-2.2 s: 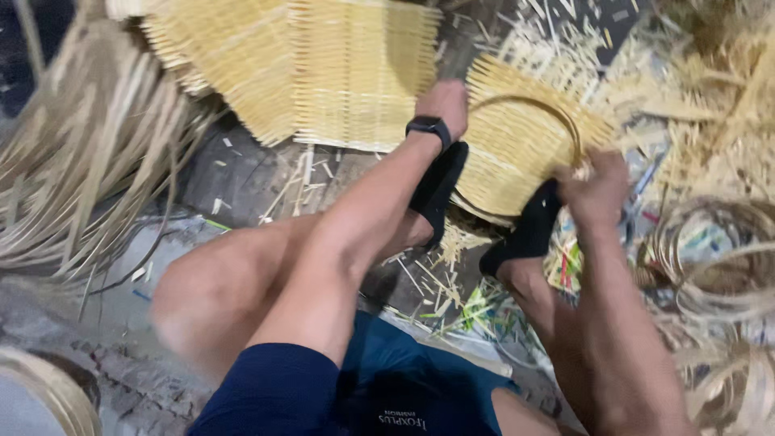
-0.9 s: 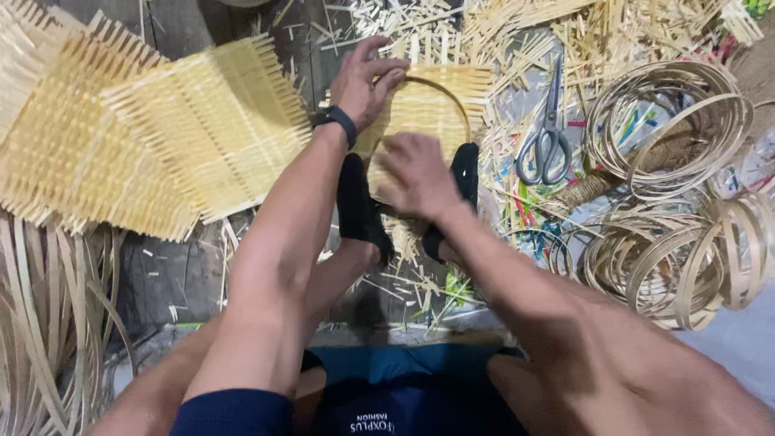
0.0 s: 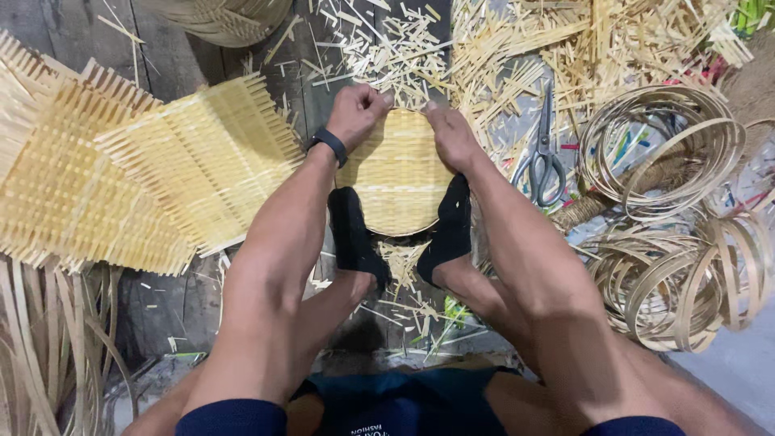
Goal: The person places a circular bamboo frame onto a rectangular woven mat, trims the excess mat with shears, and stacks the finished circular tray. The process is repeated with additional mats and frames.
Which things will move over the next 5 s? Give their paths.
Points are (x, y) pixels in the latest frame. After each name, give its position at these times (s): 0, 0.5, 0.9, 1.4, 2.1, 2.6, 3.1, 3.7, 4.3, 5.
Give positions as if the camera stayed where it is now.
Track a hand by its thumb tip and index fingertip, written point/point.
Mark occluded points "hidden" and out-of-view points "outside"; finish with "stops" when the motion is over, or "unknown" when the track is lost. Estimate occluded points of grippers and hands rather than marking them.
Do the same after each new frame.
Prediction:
woven bamboo mat: (397, 171) (396, 176) (398, 161) (390, 175) (396, 182) (389, 181) (401, 179) (403, 185) (400, 181) (397, 186)
round wooden mold with handle: hidden hidden hidden (391, 173) (401, 182) (392, 181) (404, 179) (407, 186) stops
metal shears: (542, 151) (542, 151) (542, 151) (533, 153) (524, 171) (477, 186) (475, 167) (458, 153) (468, 158) (455, 155)
left hand: (388, 99)/(380, 111) (373, 104)/(354, 126) (393, 138)/(374, 125) (369, 211)/(357, 188) (416, 213)/(410, 149) (423, 217)/(382, 150) (416, 215)/(403, 146) (397, 215)/(425, 155) (430, 222)/(417, 161) (415, 231)/(428, 176)
right hand: (431, 107)/(431, 131) (434, 118)/(430, 128) (624, 101)/(636, 102) (517, 196)/(543, 182) (492, 204)/(501, 211) (463, 209)/(490, 213) (490, 188)/(508, 178) (482, 175)/(498, 159) (490, 176)/(503, 163) (472, 175)/(494, 159)

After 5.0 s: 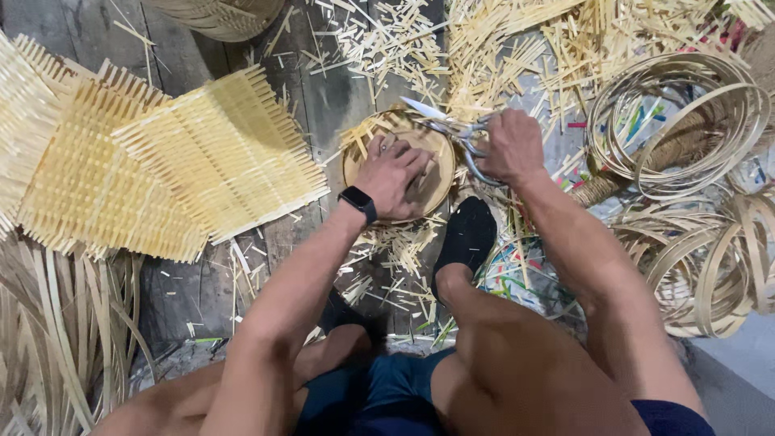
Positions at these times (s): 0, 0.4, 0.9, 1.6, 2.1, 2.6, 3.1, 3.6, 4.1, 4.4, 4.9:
metal shears: (460, 131) (454, 125) (463, 131) (462, 131) (456, 132) (455, 131) (455, 136) (519, 113) stops
left hand: (417, 211)/(429, 154) (433, 172)/(370, 132) (427, 196)/(400, 121) (432, 176)/(398, 132) (422, 202)/(424, 147) (417, 200)/(427, 168) (405, 212)/(422, 192) (386, 120)/(376, 118) (408, 124)/(400, 121) (357, 158)/(348, 160) (353, 159)/(350, 158)
right hand: (478, 152)/(502, 134) (476, 149)/(495, 128) (489, 137)/(503, 133) (479, 155)/(505, 135) (483, 150)/(502, 127) (482, 152)/(499, 131) (478, 154)/(494, 132) (514, 151)/(538, 120) (446, 154)/(452, 158) (451, 180)/(455, 181) (458, 177)/(458, 178)

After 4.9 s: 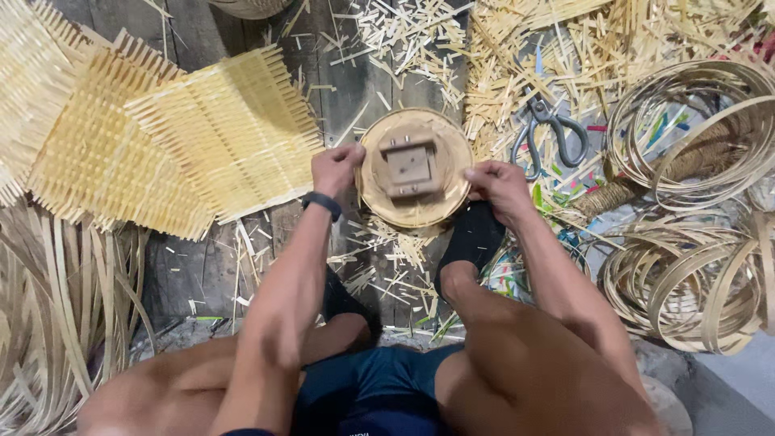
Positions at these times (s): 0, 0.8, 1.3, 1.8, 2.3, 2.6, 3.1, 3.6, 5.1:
woven bamboo mat: (414, 167) (403, 131) (421, 120) (384, 132) (410, 88) outside outside outside hidden
circular bamboo frame: (414, 167) (405, 133) (423, 123) (384, 132) (410, 88) outside outside outside hidden
round wooden mold with handle: (411, 165) (417, 148) (435, 138) (549, 138) (538, 153) (535, 151) (529, 152) (535, 153) (386, 145)
woven bamboo mat: (228, 134) (228, 134) (228, 134) (228, 134) (228, 134) (228, 134) (228, 134) (228, 134) (151, 109)
left hand: (362, 148)/(359, 147) (373, 163)/(371, 153) (384, 133)/(388, 116) (344, 104)/(331, 100) (389, 166)/(402, 143) outside outside outside (108, 144)/(72, 138)
right hand: (469, 173)/(468, 174) (431, 191)/(475, 127) (423, 178)/(462, 116) (517, 155)/(581, 106) (511, 156)/(577, 112) (506, 156)/(571, 112) (501, 157)/(566, 111) (507, 155)/(570, 109) (462, 151)/(450, 158)

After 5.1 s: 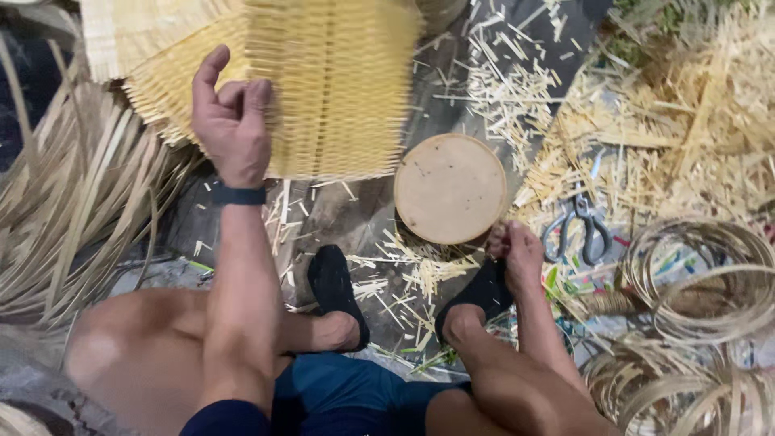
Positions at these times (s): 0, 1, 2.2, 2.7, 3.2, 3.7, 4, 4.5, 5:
woven bamboo mat: (329, 79) (476, 188) (518, 192) (518, 192) (474, 189) (461, 183) (470, 186) (472, 179) (472, 179)
circular bamboo frame: hidden hidden outside (749, 289) (711, 276) (740, 245) (769, 258) (520, 159) (471, 183)
left hand: (265, 87)/(236, 68) (410, 179)/(401, 169) (570, 393)/(551, 304) (488, 129)/(476, 98) (426, 164)/(409, 162) (414, 171)/(401, 169) (427, 169)/(394, 154) (406, 107)/(428, 88) (417, 157)/(414, 151)
right hand: (517, 222)/(501, 224) (510, 215)/(520, 205) (762, 347)/(768, 348) (643, 303)/(655, 313) (622, 290)/(630, 302) (680, 307)/(683, 316) (740, 376)/(748, 367) (610, 201)/(595, 187) (525, 199)/(535, 193)

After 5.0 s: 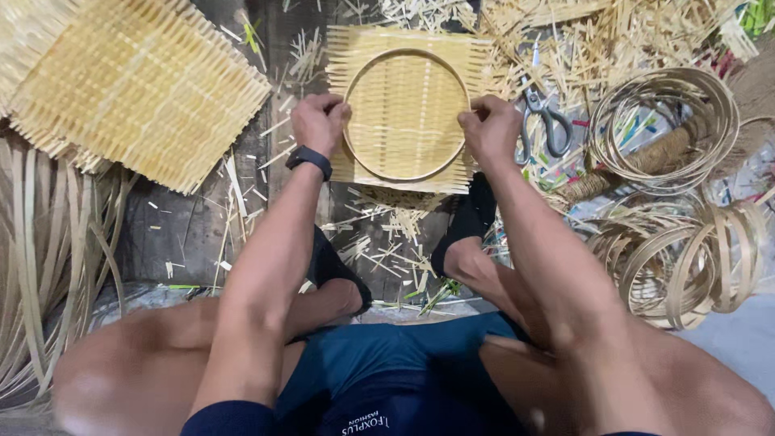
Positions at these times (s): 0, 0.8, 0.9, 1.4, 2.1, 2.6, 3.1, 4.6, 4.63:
woven bamboo mat: (408, 109) (408, 109) (408, 109) (408, 109) (408, 109) (408, 109) (426, 104) (409, 121) (408, 123)
left hand: (344, 106)/(339, 100) (339, 111)/(332, 103) (341, 111)/(332, 103) (340, 118)/(331, 102) (340, 108)/(333, 103) (340, 112)/(331, 105) (422, 46)/(420, 37) (418, 49)/(407, 64) (418, 49)/(406, 64)
right hand: (465, 113)/(473, 103) (460, 101)/(468, 100) (460, 101)/(467, 100) (463, 101)/(470, 102) (463, 104)/(469, 93) (463, 113)/(464, 108) (382, 181)/(384, 126) (448, 51)/(441, 72) (449, 53)/(443, 75)

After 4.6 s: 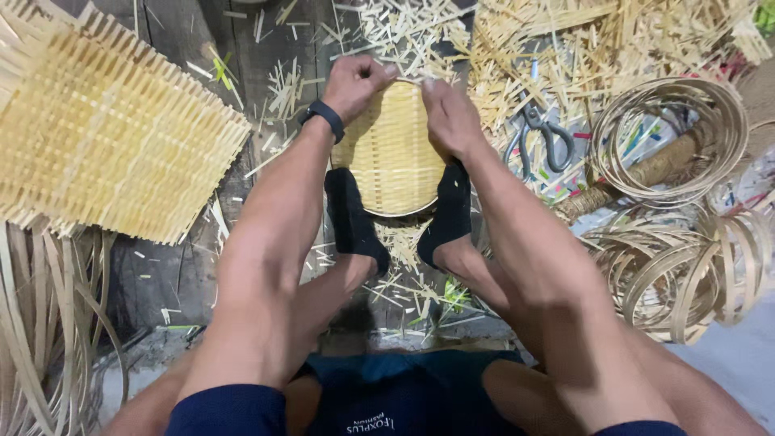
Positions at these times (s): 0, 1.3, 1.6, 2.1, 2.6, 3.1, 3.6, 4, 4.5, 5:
round wooden mold with handle: hidden (393, 171) (401, 159) (416, 148) (417, 154) (420, 155) (426, 158) (433, 161) (432, 167) (430, 171)
metal shears: (533, 117) (516, 137) (519, 139) (527, 181) (538, 166) (498, 162) (498, 167) (492, 147) (491, 140) (493, 141)
woven bamboo mat: (390, 148) (391, 169) (399, 159) (411, 148) (413, 155) (415, 158) (423, 160) (427, 162) (425, 164) (426, 169)
circular bamboo frame: (390, 148) (391, 171) (399, 161) (411, 149) (413, 155) (415, 158) (424, 160) (428, 164) (428, 167) (427, 171)
left hand: (395, 68)/(384, 83) (393, 212)/(367, 183) (427, 174)/(373, 122) (430, 183)/(397, 111) (427, 188)/(412, 115) (426, 199)/(423, 125) (441, 191)/(421, 123) (440, 197)/(436, 126) (453, 196)/(419, 126) (428, 196)/(438, 129)
right hand: (428, 72)/(424, 93) (522, 170)/(546, 152) (513, 179)/(540, 158) (515, 195)/(531, 199) (510, 179)/(507, 174) (482, 185)/(493, 203) (503, 188)/(523, 178) (502, 169)/(527, 164) (511, 163)/(529, 149) (515, 162)/(537, 146)

